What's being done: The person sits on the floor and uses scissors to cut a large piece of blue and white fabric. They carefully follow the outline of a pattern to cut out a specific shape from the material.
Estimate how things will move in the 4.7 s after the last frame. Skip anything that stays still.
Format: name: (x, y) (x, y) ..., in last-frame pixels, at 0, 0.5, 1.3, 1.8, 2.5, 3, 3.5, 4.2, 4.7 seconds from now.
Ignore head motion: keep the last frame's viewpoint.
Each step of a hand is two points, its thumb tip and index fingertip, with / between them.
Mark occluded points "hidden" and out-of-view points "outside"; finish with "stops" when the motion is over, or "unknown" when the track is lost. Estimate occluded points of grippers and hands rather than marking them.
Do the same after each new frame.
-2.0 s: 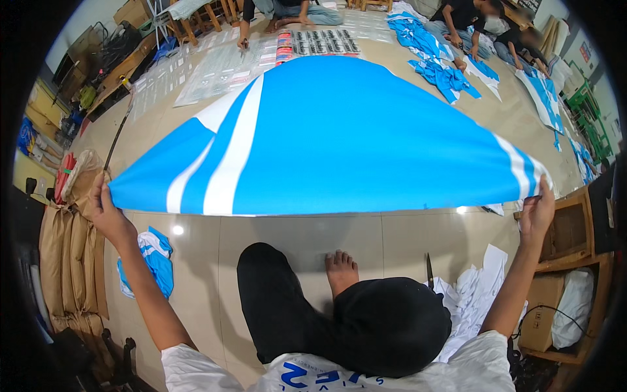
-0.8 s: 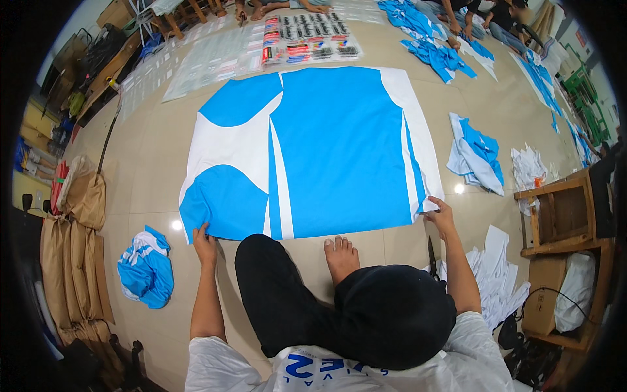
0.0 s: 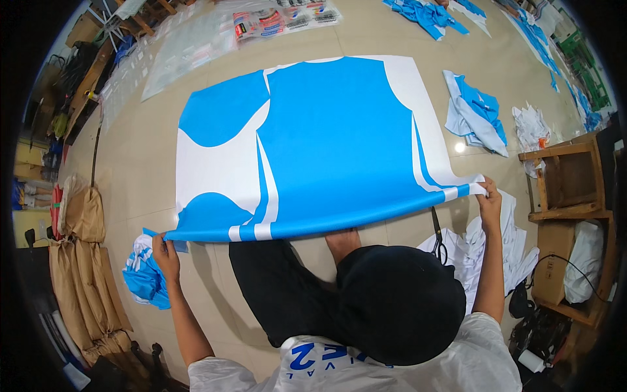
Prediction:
left hand: (167, 238)/(167, 237) (187, 175)/(184, 175) (199, 164)/(195, 167) (200, 162)/(196, 165) (195, 162)/(191, 162) (267, 160)/(258, 140) (285, 163)/(274, 142) (324, 162)/(318, 136) (407, 150)/(404, 129)
right hand: (475, 190)/(474, 183) (446, 126)/(446, 133) (443, 134)/(441, 127) (443, 132)/(441, 128) (441, 135)/(441, 130) (440, 128)/(439, 130) (435, 124)/(437, 128) stops

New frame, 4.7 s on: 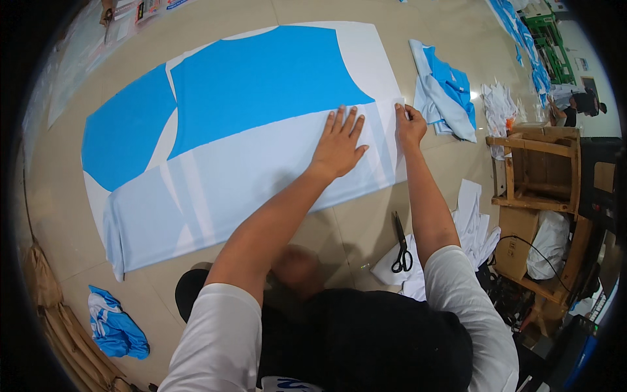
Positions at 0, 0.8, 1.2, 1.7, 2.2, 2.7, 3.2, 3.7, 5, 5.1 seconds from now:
large blue and white patterned fabric: (245, 132) (247, 132) (246, 133) (245, 135) (238, 137) (238, 137) (234, 137) (240, 135) (258, 124) (260, 119)
left hand: (365, 145)/(360, 116) (368, 154)/(368, 127) (351, 145)/(349, 117) (321, 151)/(316, 119) (320, 150)/(315, 118) (293, 148)/(284, 117) (170, 110)/(157, 95) (163, 118)/(151, 102) (189, 169)/(174, 145) (191, 171)/(175, 148)
right hand: (397, 105)/(403, 107) (402, 107)/(406, 107) (402, 107)/(407, 106) (404, 109)/(410, 99) (365, 125)/(383, 104) (377, 121)/(395, 103) (381, 84)/(389, 70) (395, 81)/(402, 66) (417, 109)/(424, 98) (420, 112)/(427, 100)

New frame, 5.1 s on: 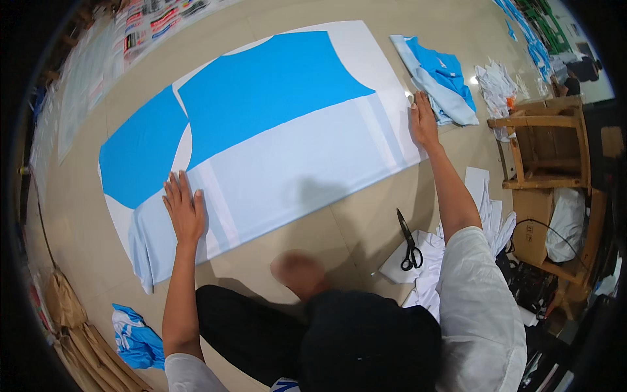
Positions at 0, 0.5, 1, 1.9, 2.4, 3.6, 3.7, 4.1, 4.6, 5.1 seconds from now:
large blue and white patterned fabric: (255, 135) (255, 140) (238, 148) (243, 149) (243, 149) (243, 149) (243, 149) (243, 149) (239, 153) (239, 155)
black scissors: (409, 242) (409, 242) (409, 242) (409, 242) (411, 238) (371, 268) (331, 283) (271, 288) (255, 278) (252, 277)
left hand: (196, 191)/(180, 172) (191, 200)/(173, 184) (202, 218)/(180, 206) unknown
right hand: (412, 105)/(418, 92) (409, 109)/(419, 96) (407, 159)/(421, 142) (402, 129)/(415, 112) (413, 238)/(420, 231) (371, 269)/(374, 273) (337, 284)/(342, 288) (281, 294)/(295, 299) (263, 283)/(273, 291) (259, 282)/(270, 289)

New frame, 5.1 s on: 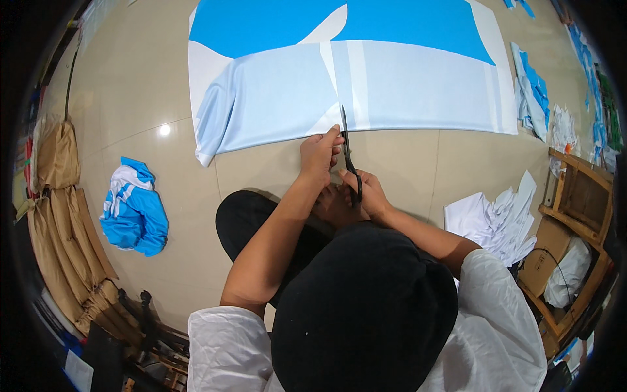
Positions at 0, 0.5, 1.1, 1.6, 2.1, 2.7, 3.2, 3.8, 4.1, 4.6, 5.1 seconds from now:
black scissors: (348, 158) (347, 158) (345, 159) (345, 145) (346, 140) (345, 140) (344, 141) (343, 126) (343, 127) (343, 117) (342, 116)
right hand: (341, 171)/(344, 186) (339, 169)/(342, 188) (340, 174)/(345, 190) (340, 160)/(340, 172) (339, 154)/(341, 165) (338, 154)/(338, 167) (338, 155)/(339, 168) (339, 140)/(341, 153) (338, 140)/(341, 154) (336, 130)/(342, 144) (335, 129)/(341, 141)

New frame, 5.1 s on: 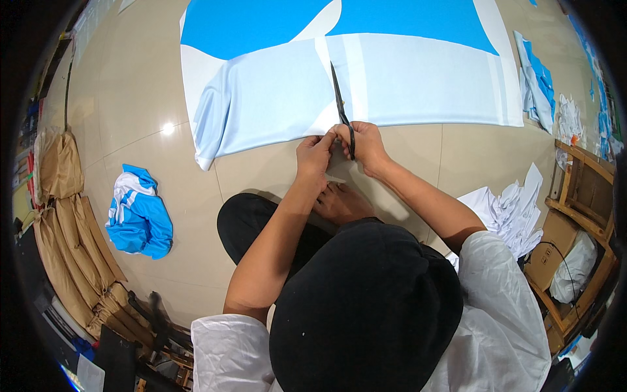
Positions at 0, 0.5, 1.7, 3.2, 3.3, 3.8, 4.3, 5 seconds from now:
large blue and white patterned fabric: (354, 47) (354, 47) (353, 47) (370, 40) (371, 39) (371, 47) (373, 62) (347, 74)
black scissors: (342, 112) (340, 101) (337, 84) (452, 87) (475, 86) (496, 92) (505, 87) (477, 41)
left hand: (332, 130)/(333, 138) (334, 127)/(333, 139) (335, 129)/(333, 141) (373, 109)/(366, 78) (381, 115)/(376, 83) (394, 136)/(386, 105) (288, 50)/(271, 29) (255, 137)/(216, 148)
right hand: (335, 127)/(341, 138) (334, 115)/(339, 127) (331, 99)/(336, 109) (443, 104)/(463, 106) (459, 94)/(480, 100) (481, 96)/(501, 105) (490, 94)/(508, 102) (465, 52)/(486, 51)

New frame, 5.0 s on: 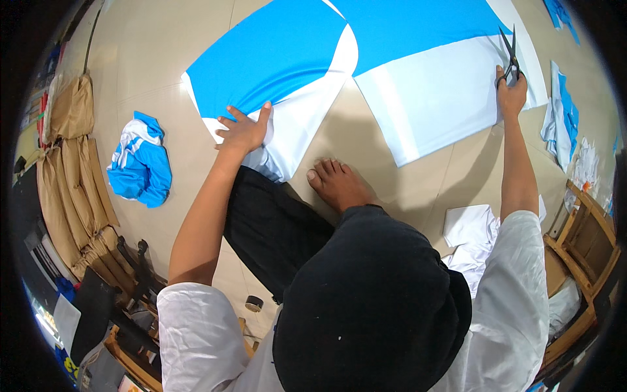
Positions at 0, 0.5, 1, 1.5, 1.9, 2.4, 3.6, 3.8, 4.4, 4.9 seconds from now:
large blue and white patterned fabric: (372, 61) (374, 66) (371, 71) (371, 81) (373, 81) (375, 78) stops
black scissors: (512, 61) (484, 51) (466, 57) (449, 84) (371, 158) (359, 146) (358, 134) stops
left hand: (268, 104)/(229, 108) (313, 81)/(294, 53) (325, 88)/(300, 59) (340, 95)/(325, 68) (353, 107)/(349, 97) (304, 59)/(286, 36) (350, 102)/(345, 100) stops
right hand: (498, 67)/(519, 73) (467, 61)/(493, 65) (449, 71)/(478, 70) (428, 101)/(442, 103) (363, 170)/(367, 183) (350, 155)/(348, 173) (344, 143)/(345, 159) (345, 142)/(346, 160) (346, 143)/(346, 156) (350, 143)/(350, 160)

